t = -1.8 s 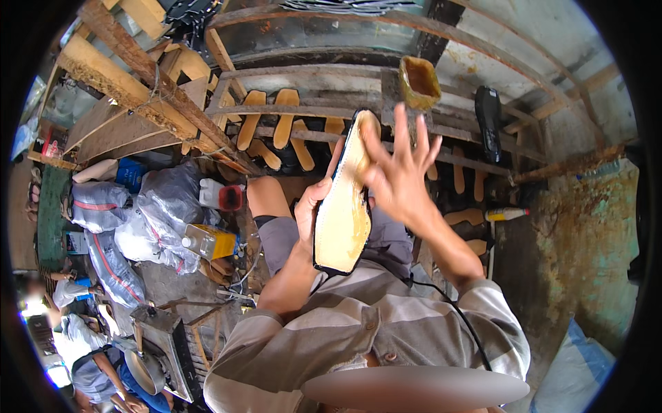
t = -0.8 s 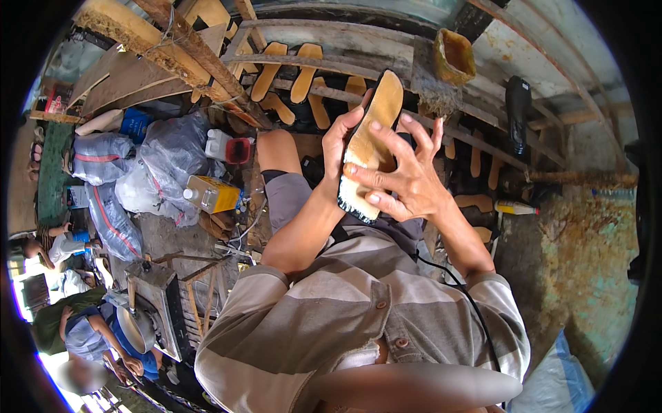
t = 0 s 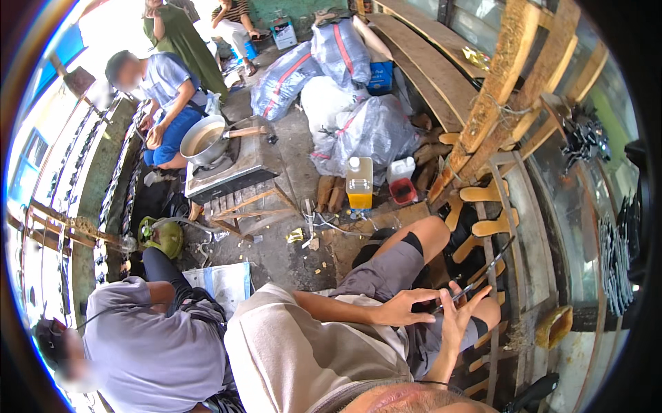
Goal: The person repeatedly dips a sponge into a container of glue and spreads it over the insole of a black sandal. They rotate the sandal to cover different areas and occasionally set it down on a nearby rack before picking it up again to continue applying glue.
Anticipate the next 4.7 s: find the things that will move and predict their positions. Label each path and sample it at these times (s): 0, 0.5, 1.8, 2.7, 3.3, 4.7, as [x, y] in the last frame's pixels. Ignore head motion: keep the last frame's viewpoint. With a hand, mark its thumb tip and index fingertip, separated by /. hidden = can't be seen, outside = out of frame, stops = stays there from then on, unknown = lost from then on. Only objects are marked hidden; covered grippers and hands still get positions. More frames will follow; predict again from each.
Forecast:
tan sandal insole with black edging: [476, 279] [466, 271] [504, 256] [523, 265] stops
black-backed tan sandal insole: [533, 392] [533, 392] [533, 392] [543, 395] [503, 349] hidden
left hand: [431, 320]/[442, 294] [425, 296]/[433, 285] [480, 262]/[481, 260] [463, 275]/[465, 270] [478, 380]/[519, 313] [460, 295]/[485, 286]
right hand: [445, 294]/[488, 286] [429, 305]/[455, 284] [456, 351]/[463, 344] [531, 393]/[540, 412] [473, 361]/[520, 377] [562, 323]/[558, 329]

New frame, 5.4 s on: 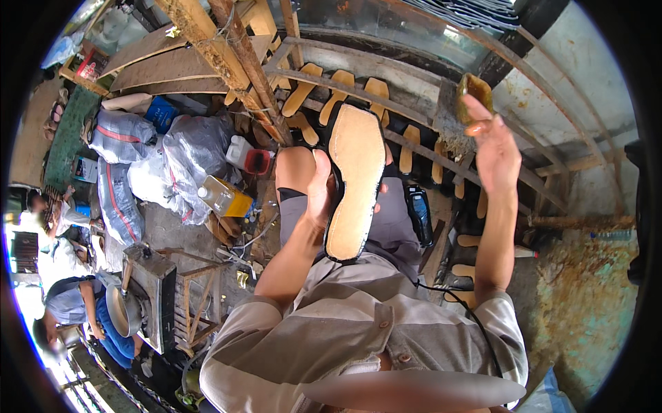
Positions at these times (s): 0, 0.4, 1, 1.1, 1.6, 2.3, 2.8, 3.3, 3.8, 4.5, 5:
tan sandal insole with black edging: [354, 181] [372, 191] [367, 165] [367, 165] [369, 196] [331, 160] [386, 218] [368, 195] [388, 208] [386, 202] [351, 247]
left hand: [312, 149]/[375, 148] [336, 153]/[396, 162] [330, 126]/[379, 122] [330, 124]/[379, 127] [346, 153]/[393, 166] [284, 167]/[337, 133] [350, 208]/[413, 198] [338, 185]/[386, 168] [361, 194]/[412, 184] [366, 166]/[405, 169] [347, 215]/[365, 230]
right hand: [496, 117]/[461, 116] [386, 168]/[373, 137] [369, 223]/[363, 187] [364, 241]/[360, 199] [380, 180]/[376, 144] [380, 206]/[388, 172] [461, 121]/[435, 91] [503, 110]/[482, 112] [425, 168]/[406, 150] [387, 244]/[371, 219] [406, 230]/[391, 210]

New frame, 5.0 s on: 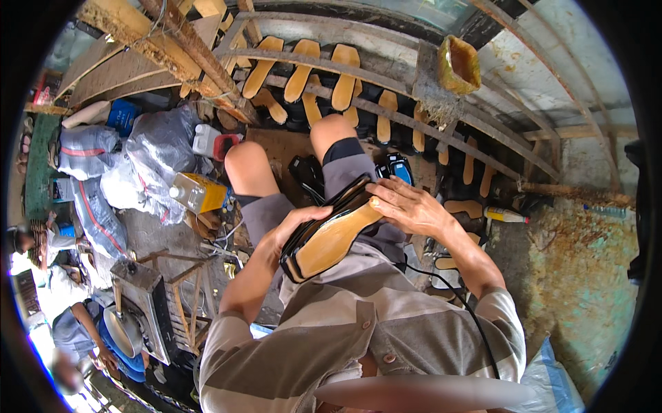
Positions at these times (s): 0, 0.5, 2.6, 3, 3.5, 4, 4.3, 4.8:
tan sandal insole with black edging: [333, 235] [384, 85] stops
tan sandal insole with black edging: hidden [259, 202] [351, 179] [349, 171] [312, 141] [363, 206] [328, 187] [355, 184]
left hand: [324, 206]/[346, 217] [223, 201]/[266, 177] [313, 142]/[366, 131] [321, 134]/[366, 118] [262, 155]/[319, 106] [342, 232]/[390, 182] [263, 153]/[343, 130] [303, 136]/[374, 134]
right hand: [391, 213]/[372, 195] [375, 113]/[404, 92] [355, 177]/[339, 150] [346, 206]/[332, 173] [381, 205]/[365, 141] [446, 80]/[428, 47] [475, 59]/[471, 59] [470, 144]/[416, 124]

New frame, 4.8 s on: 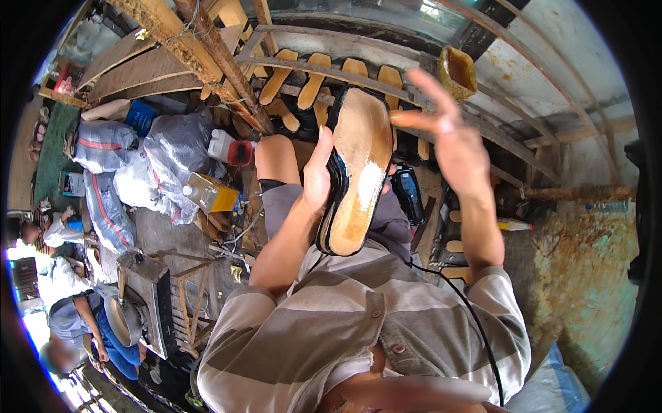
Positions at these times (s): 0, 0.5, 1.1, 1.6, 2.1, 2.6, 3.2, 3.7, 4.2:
tan sandal insole with black edging: [359, 170] [356, 178] [339, 148] [322, 149] [332, 179] [320, 157] [298, 147] [425, 142] [423, 117]
tan sandal insole with black edging: hidden hidden hidden hidden hidden hidden hidden [265, 182] [249, 198]
left hand: [314, 125]/[376, 128] [315, 125]/[377, 129] [294, 97]/[347, 89] [280, 104]/[335, 102] [296, 123]/[356, 133] [281, 105]/[328, 105] [256, 159]/[281, 125] [223, 190]/[247, 157] [208, 206]/[226, 175]
right hand: [457, 124]/[409, 111] [380, 159]/[369, 119] [357, 185]/[340, 160] [380, 184]/[339, 168] [347, 165]/[333, 132] [343, 179]/[323, 151] [333, 215]/[356, 145] [422, 180]/[449, 153] [405, 129]/[424, 123]

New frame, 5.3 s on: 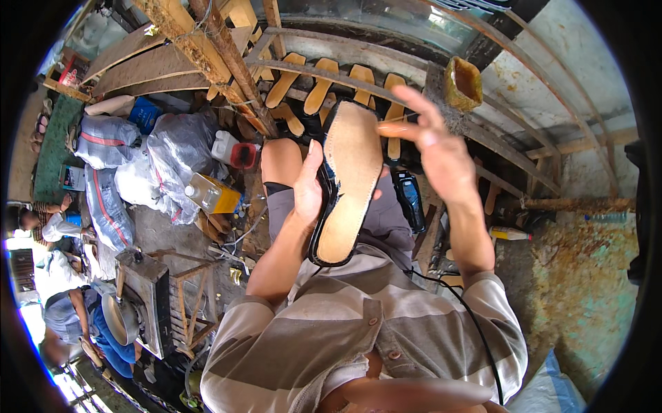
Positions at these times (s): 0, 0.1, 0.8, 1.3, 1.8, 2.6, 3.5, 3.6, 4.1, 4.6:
tan sandal insole with black edging: [349, 181] [351, 186] [347, 163] [350, 177] [334, 159] [338, 176] [365, 169] [362, 165] [394, 172] [389, 170]
left hand: [304, 139]/[361, 135] [310, 140]/[365, 136] [307, 108]/[354, 103] [315, 123]/[365, 129] [300, 111]/[343, 104] [302, 121]/[356, 120] [305, 165]/[361, 149] [303, 162]/[357, 144] [340, 169]/[388, 154] [338, 144]/[396, 145]
right hand: [432, 137]/[396, 132] [380, 150]/[356, 135] [353, 216]/[341, 189] [495, 133]/[427, 106] [341, 211]/[334, 175] [352, 216]/[339, 175] [464, 73]/[469, 87] [482, 77]/[475, 88] [435, 140]/[405, 125] [381, 197]/[368, 169]

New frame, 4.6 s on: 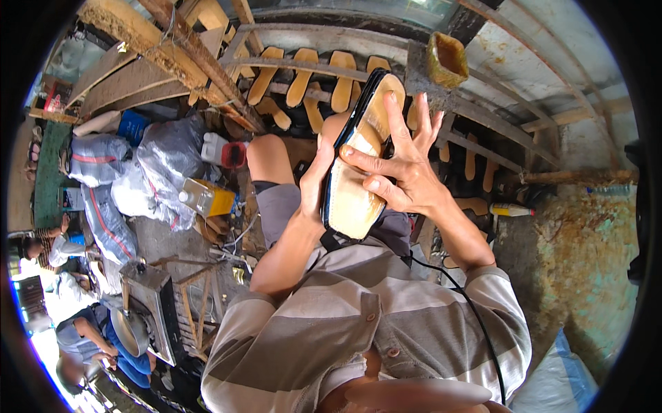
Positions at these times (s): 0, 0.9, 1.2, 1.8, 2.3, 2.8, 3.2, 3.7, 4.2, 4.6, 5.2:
tan sandal insole with black edging: [364, 157] [341, 171] [329, 159] [347, 226] [460, 119] [452, 116] stops
black-backed tan sandal insole: hidden hidden hidden hidden [318, 191] [324, 179] [336, 152] [347, 153] [365, 155] [364, 145] [350, 169]
left hand: [313, 135]/[376, 129] [298, 149]/[354, 139] [295, 133]/[343, 126] [337, 192]/[361, 211] [284, 179]/[326, 180] [280, 180]/[328, 166] [287, 151]/[341, 130] [307, 147]/[359, 127] [322, 142]/[376, 130] [325, 124]/[372, 114] [311, 157]/[360, 138]
right hand: [363, 186]/[349, 158] [438, 134]/[395, 109] [346, 238]/[324, 187] [391, 205]/[367, 191] [445, 148]/[475, 136] [418, 144]/[428, 132] [439, 49]/[447, 60] [469, 100]/[429, 103] [379, 146]/[359, 124] [357, 219]/[341, 183] [378, 124]/[367, 95]

